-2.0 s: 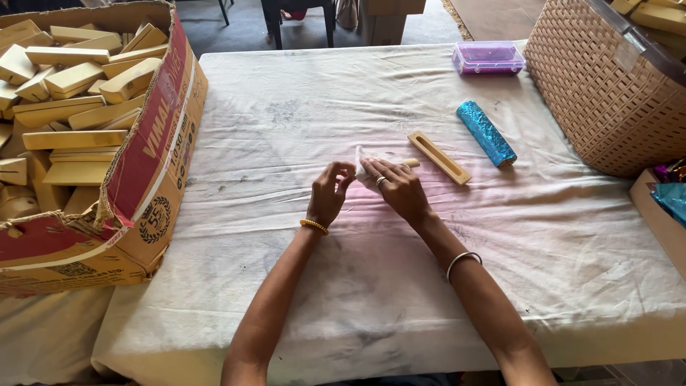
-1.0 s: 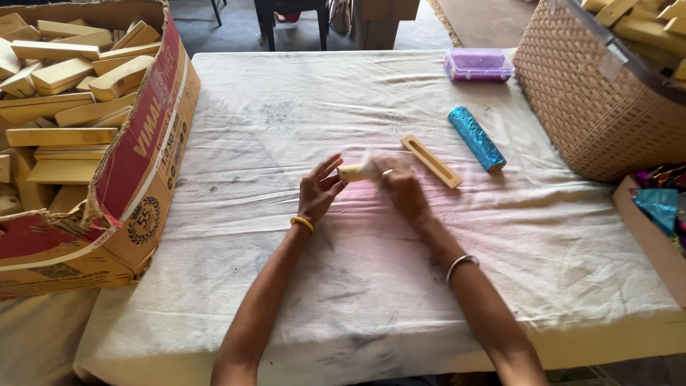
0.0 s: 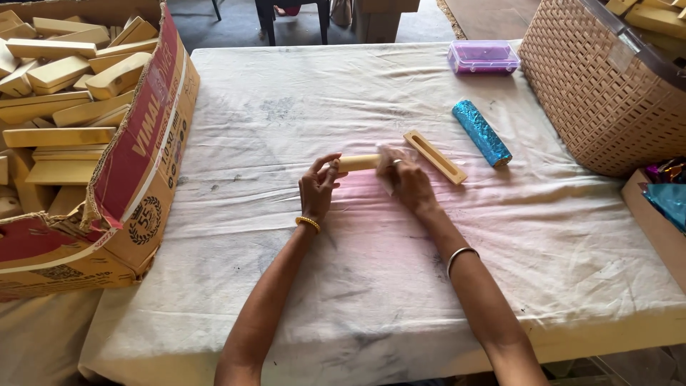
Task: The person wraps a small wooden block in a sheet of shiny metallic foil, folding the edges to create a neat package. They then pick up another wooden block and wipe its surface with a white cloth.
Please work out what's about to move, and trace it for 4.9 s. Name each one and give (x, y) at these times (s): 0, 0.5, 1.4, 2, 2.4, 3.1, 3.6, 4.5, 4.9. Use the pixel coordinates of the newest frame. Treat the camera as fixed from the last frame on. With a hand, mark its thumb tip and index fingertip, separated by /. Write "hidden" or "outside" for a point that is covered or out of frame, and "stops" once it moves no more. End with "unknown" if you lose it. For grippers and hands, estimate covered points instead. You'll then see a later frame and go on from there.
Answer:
slotted wooden block: (371, 162) (366, 163) (366, 173) (354, 172) (350, 180) (346, 154) (393, 157) (370, 152) (386, 164)
white cloth: (390, 163) (369, 161) (396, 163) (382, 166) (380, 178) (372, 176) (400, 170) (369, 173) (401, 172)
left hand: (339, 163)/(339, 153) (330, 162)/(330, 153) (346, 166)/(344, 154) (350, 173)/(350, 164) (375, 187)/(374, 169) (347, 170)/(343, 157) (384, 200)/(382, 166) (366, 189)/(359, 157) (366, 195)/(368, 168)
right hand: (388, 165)/(387, 150) (367, 174)/(368, 149) (412, 151)/(398, 172) (397, 155)/(398, 155) (392, 153)/(361, 169) (379, 160)/(367, 155) (409, 147)/(393, 150) (368, 165)/(367, 172) (408, 143)/(399, 149)

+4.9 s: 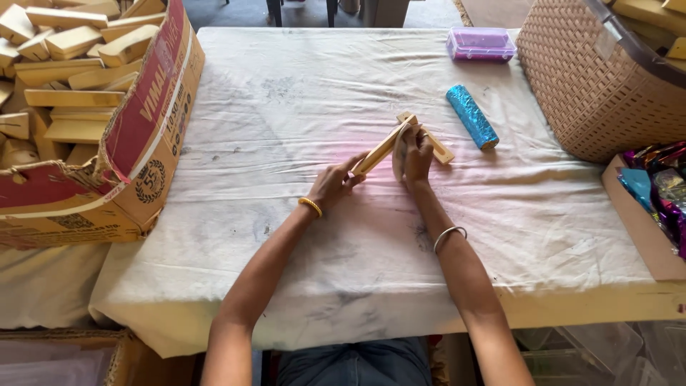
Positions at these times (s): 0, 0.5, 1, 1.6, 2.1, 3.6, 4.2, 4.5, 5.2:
slotted wooden block: (384, 147) (371, 134) (383, 140) (379, 139) (385, 147) (369, 155) stops
white cloth: (400, 157) (367, 161) (383, 159) (383, 162) (397, 162) (370, 148) (366, 150) (375, 146) (376, 147)
left hand: (363, 178)/(366, 150) (358, 174)/(357, 149) (363, 172)/(362, 153) (359, 169)/(351, 135) (362, 176)/(363, 155) (346, 159)/(345, 163) (346, 163)/(351, 159) (340, 155)/(345, 159) (333, 154)/(339, 155)
right hand: (407, 128)/(399, 134) (363, 148)/(370, 143) (389, 136)/(385, 135) (393, 136)/(388, 137) (406, 133)/(397, 133) (374, 155)/(375, 145) (370, 150)/(369, 146) (377, 148)/(379, 143) (380, 151)/(383, 143)

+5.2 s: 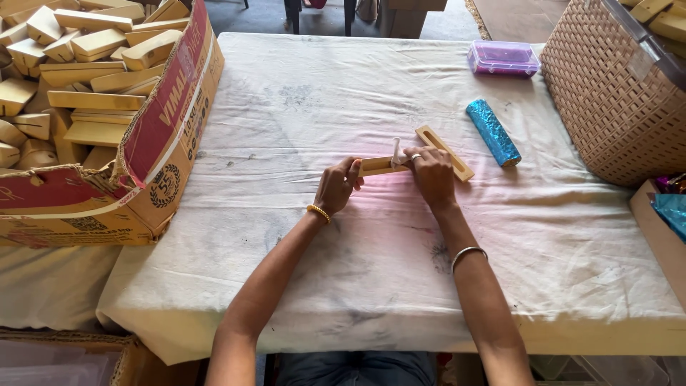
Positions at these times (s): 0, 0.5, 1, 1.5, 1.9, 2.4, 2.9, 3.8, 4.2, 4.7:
slotted wooden block: (389, 164) (380, 168) (381, 165) (381, 163) (370, 162) (376, 163) (386, 168) (387, 181) (382, 175) (392, 180)
white cloth: (400, 155) (370, 163) (380, 159) (394, 156) (384, 153) (385, 157) (374, 165) (407, 150) (400, 153) (422, 147)
left hand: (358, 161)/(363, 162) (350, 159)/(356, 161) (352, 159)/(355, 161) (345, 154)/(349, 153) (337, 150)/(342, 151) (347, 156)/(347, 149) (366, 171)/(363, 162) (369, 171)/(373, 172) (376, 180)/(374, 167) (378, 176)/(380, 171)
right hand: (404, 159)/(407, 152) (378, 169)/(374, 157) (391, 162)/(386, 150) (398, 160)/(405, 148) (390, 157)/(389, 151) (386, 162)/(390, 154) (384, 171)/(382, 158) (423, 146)/(416, 158) (393, 157)/(405, 138) (435, 145)/(423, 158)

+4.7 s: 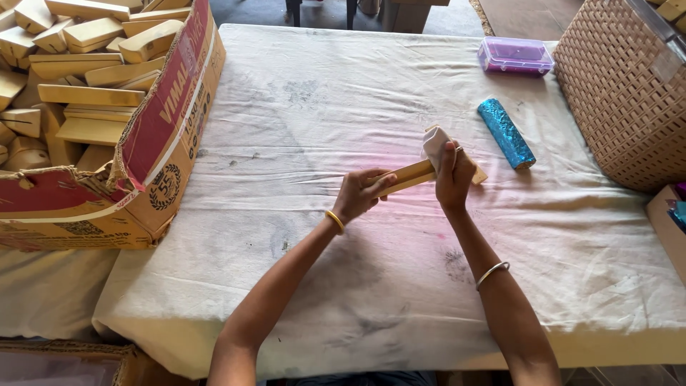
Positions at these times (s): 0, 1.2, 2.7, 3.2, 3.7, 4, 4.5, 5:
slotted wooden block: (404, 178) (397, 173) (406, 165) (393, 161) (388, 163) (383, 167) (387, 160) (370, 145)
white cloth: (435, 146) (411, 162) (390, 169) (400, 163) (406, 165) (410, 171) (422, 157) (409, 154)
left hand: (391, 174)/(392, 169) (373, 173)/(382, 151) (382, 166)/(378, 160) (373, 154)/(367, 148) (374, 159)/(364, 155) (368, 157)/(364, 152) (370, 155)/(364, 149) (395, 159)/(387, 139)
right hand: (450, 143)/(435, 157) (401, 167)/(400, 158) (392, 173)/(392, 160) (409, 157)/(413, 153) (410, 162)/(416, 157) (398, 191)/(400, 180) (405, 171)/(424, 141) (406, 146)/(415, 145)

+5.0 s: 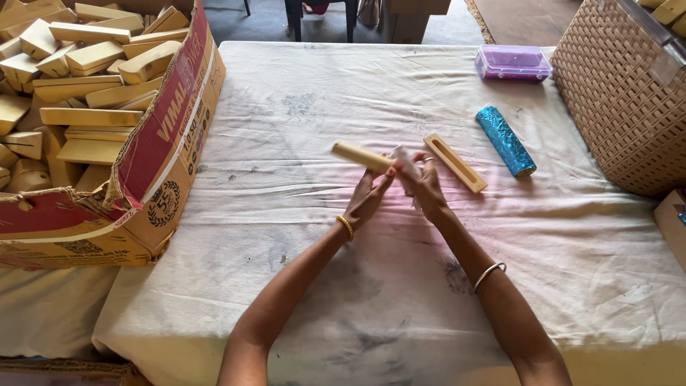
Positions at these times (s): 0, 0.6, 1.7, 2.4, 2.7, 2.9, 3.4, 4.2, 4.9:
slotted wooden block: (367, 160) (381, 169) (380, 164) (400, 189) (392, 177) stops
white cloth: (405, 168) (395, 144) (384, 157) (416, 172) (408, 162) (412, 157) (403, 172) stops
left hand: (391, 174)/(383, 154) (370, 170)/(389, 179) (357, 161)/(385, 180) (393, 192)/(384, 180) (393, 190)/(374, 181) (391, 187)/(373, 179) (390, 191)/(372, 185) (386, 192)/(373, 181) (392, 191)/(378, 175)
right hand: (401, 161)/(411, 159) (405, 165)/(392, 149) (380, 187)/(369, 168) (422, 168)/(427, 179) (400, 175)/(400, 172) (399, 173)/(404, 166) (402, 177)/(411, 175) (398, 181)/(406, 178) (395, 185)/(406, 157)

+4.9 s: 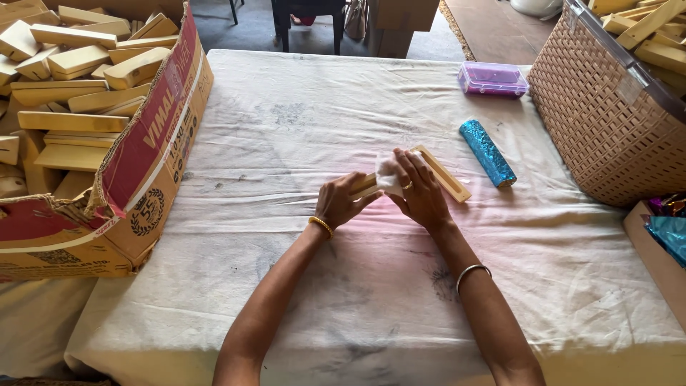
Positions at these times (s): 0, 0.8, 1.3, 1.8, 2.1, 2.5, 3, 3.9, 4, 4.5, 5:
white cloth: (390, 176) (403, 174) (398, 186) (409, 163) (377, 179) (379, 180) (387, 173) (385, 181) (401, 168) (365, 179) (386, 172)
left hand: (380, 194)/(367, 178) (380, 202)/(370, 184) (370, 202)/(366, 190) (382, 203)/(367, 183) (371, 199)/(364, 168) (373, 197)/(358, 166) (379, 201)/(360, 170) (377, 202)/(361, 170) (376, 199)/(359, 166) (373, 200)/(360, 163) (376, 195)/(365, 174)
right hand: (383, 188)/(393, 160) (411, 170)/(406, 166) (409, 173)/(399, 184) (394, 179)/(402, 174) (360, 200)/(363, 195) (362, 199)/(366, 196) (372, 190)/(374, 188) (394, 170)/(392, 175) (429, 156)/(424, 162) (372, 185)/(369, 180) (392, 180)/(398, 175)

